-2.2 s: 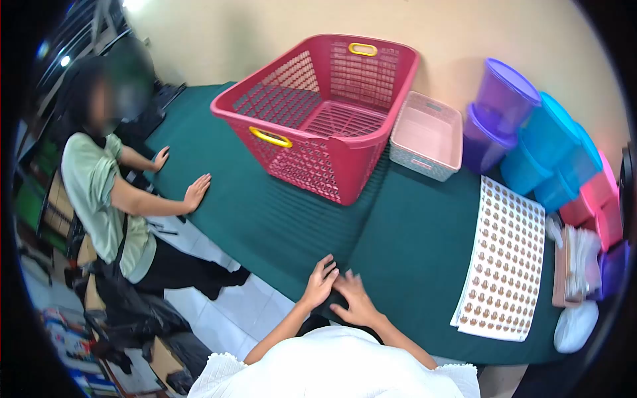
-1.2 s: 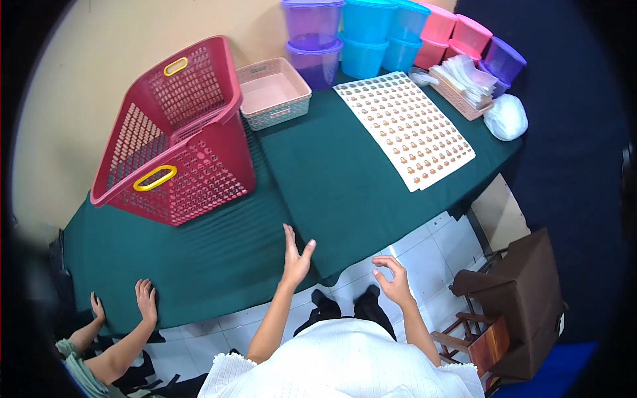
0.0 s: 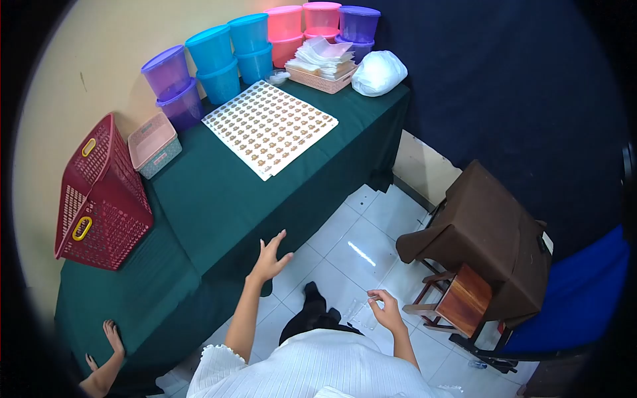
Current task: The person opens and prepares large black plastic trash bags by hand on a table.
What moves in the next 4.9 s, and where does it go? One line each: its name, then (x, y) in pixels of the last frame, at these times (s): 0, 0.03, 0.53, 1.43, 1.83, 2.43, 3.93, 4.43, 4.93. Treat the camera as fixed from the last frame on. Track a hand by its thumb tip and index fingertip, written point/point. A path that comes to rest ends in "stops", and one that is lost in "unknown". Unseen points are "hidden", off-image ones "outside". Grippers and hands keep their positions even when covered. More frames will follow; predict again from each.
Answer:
stack of white sticker sheets with round brown labels: (269, 125) (269, 125) (269, 125) (269, 125) (264, 130) (262, 137) stops
left hand: (287, 253)/(279, 230) (294, 253)/(286, 230) (267, 190)/(252, 179) (282, 162)/(247, 162) (247, 147)/(231, 152) (225, 135)/(216, 140) (208, 120)/(202, 124) (257, 105)/(246, 106) (252, 99)/(243, 101)
right hand: (370, 301)/(369, 294) (371, 300)/(371, 293) (360, 239)/(359, 234) (318, 129)/(329, 109) (303, 109)/(305, 103) (281, 98)/(282, 93) (274, 92)/(272, 86) (276, 92)/(271, 87) (276, 93)/(275, 91)

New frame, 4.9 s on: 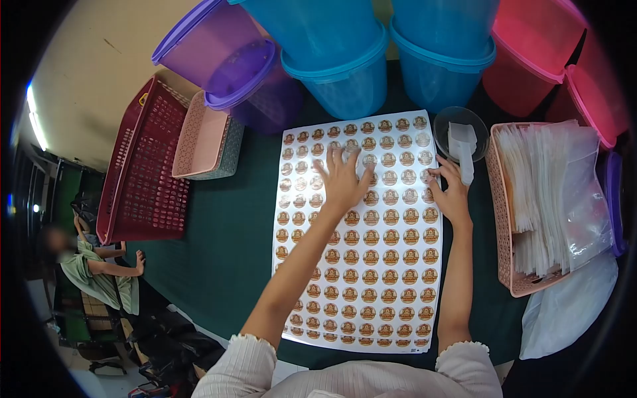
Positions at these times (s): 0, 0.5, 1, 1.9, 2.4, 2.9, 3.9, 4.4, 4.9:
stack of white sticker sheets with round brown labels: (358, 227) (359, 223) (358, 227) (353, 246) (352, 251) (350, 253) (354, 242) stops
left hand: (371, 168)/(357, 150) (378, 141)/(364, 125) (376, 146)/(361, 126) (277, 319)/(267, 308) (276, 317)/(270, 308) (305, 349)/(273, 316) (349, 350)/(350, 333) (336, 374)/(341, 359) (239, 338)/(223, 331)
right hand: (430, 181)/(433, 174) (425, 182)/(429, 165) (426, 182)/(429, 164) (421, 304)/(435, 284) (405, 354)/(430, 337) (391, 361)/(430, 338) (353, 353)/(354, 337) (367, 375)/(366, 359) (366, 375)/(382, 358)

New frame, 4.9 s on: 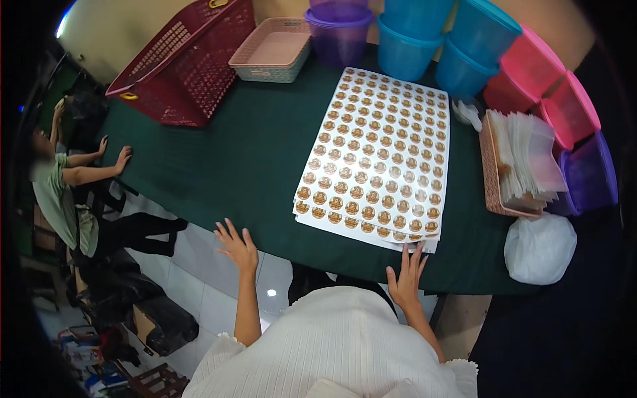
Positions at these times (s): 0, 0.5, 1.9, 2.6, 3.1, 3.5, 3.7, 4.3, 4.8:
left hand: (244, 230)/(226, 220) (216, 232)/(200, 220) (322, 224)/(296, 198) (331, 239)/(291, 200) (215, 234)/(193, 221) (200, 234)/(185, 220) (204, 236)/(187, 220) (185, 226)/(178, 218) (189, 217)/(178, 209)
right hand: (389, 268)/(408, 245) (388, 242)/(414, 228) (417, 253)/(437, 235) (414, 251)/(451, 238) (252, 244)/(250, 219) (211, 227)/(205, 206) (217, 171)/(220, 151) (196, 217)/(189, 208) (209, 205)/(206, 183)

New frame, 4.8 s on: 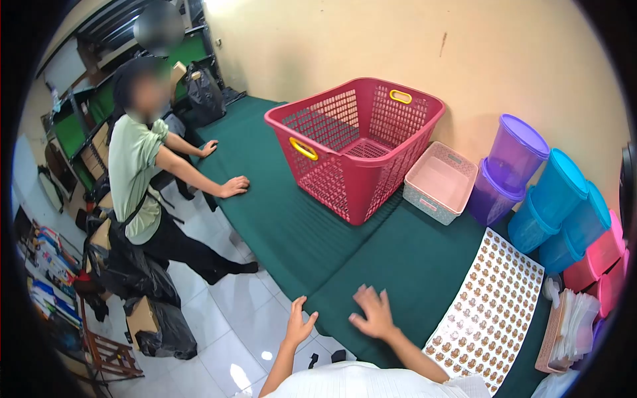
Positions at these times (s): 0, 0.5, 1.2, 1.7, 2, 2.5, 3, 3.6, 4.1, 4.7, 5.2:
left hand: (316, 314)/(305, 298) (315, 315)/(304, 297) (346, 352)/(328, 335) (445, 388)/(433, 372) (453, 393)/(440, 378) (457, 394)/(444, 379) (503, 394)/(514, 382) (511, 359)/(507, 352) (449, 331)/(437, 320) (435, 309)/(433, 291) (452, 317)/(448, 300)
right hand: (352, 318)/(357, 296) (370, 323)/(378, 303) (379, 383)/(372, 376) outside (502, 386)/(517, 369) (524, 396)/(535, 388) outside/(536, 391) (526, 396)/(535, 391) (504, 374)/(512, 370) (514, 375)/(524, 371) (516, 370)/(520, 369)

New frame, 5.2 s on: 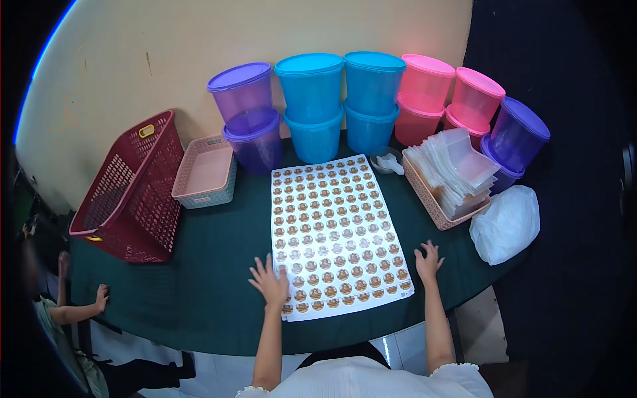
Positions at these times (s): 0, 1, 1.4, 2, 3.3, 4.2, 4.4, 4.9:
left hand: (281, 269)/(266, 259) (316, 270)/(306, 256) (392, 300)/(381, 288) (374, 321)/(362, 315) (290, 316)/(270, 292) (302, 318)/(283, 281) (292, 300)/(274, 274) (284, 268)/(279, 267)
right hand: (415, 252)/(422, 245) (378, 289)/(365, 275) (375, 262)/(365, 251) (355, 281)/(342, 275) (289, 295)/(287, 279) (375, 306)/(405, 278) (388, 289)/(413, 269) (394, 264)/(400, 265)

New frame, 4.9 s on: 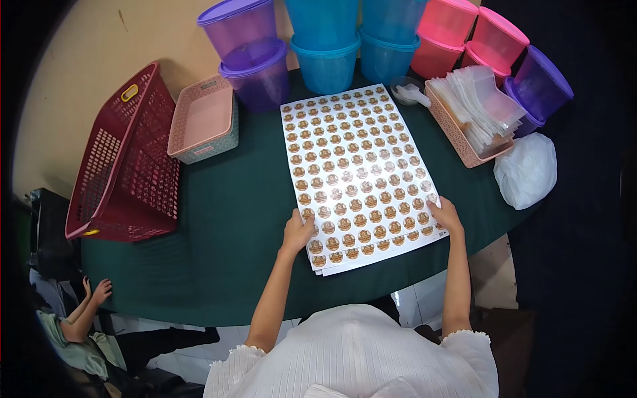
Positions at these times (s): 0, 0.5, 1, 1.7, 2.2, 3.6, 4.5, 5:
stack of white sticker sheets with round brown labels: (356, 174) (356, 174) (356, 176) (361, 175) (362, 171) (364, 177) (374, 165) (374, 165)
left hand: (310, 215)/(303, 215) (312, 217)/(304, 215) (318, 268)/(305, 251) (302, 231)/(296, 218) (298, 255)/(294, 246) (317, 264)/(304, 249) (457, 182)/(443, 162) (524, 123)/(522, 99)
right hand: (427, 203)/(431, 203) (430, 202)/(435, 202) (442, 233)/(443, 229) (439, 204)/(441, 192) (440, 211)/(442, 198) (442, 226)/(448, 215) (513, 213)/(510, 202) (545, 188)/(543, 178)

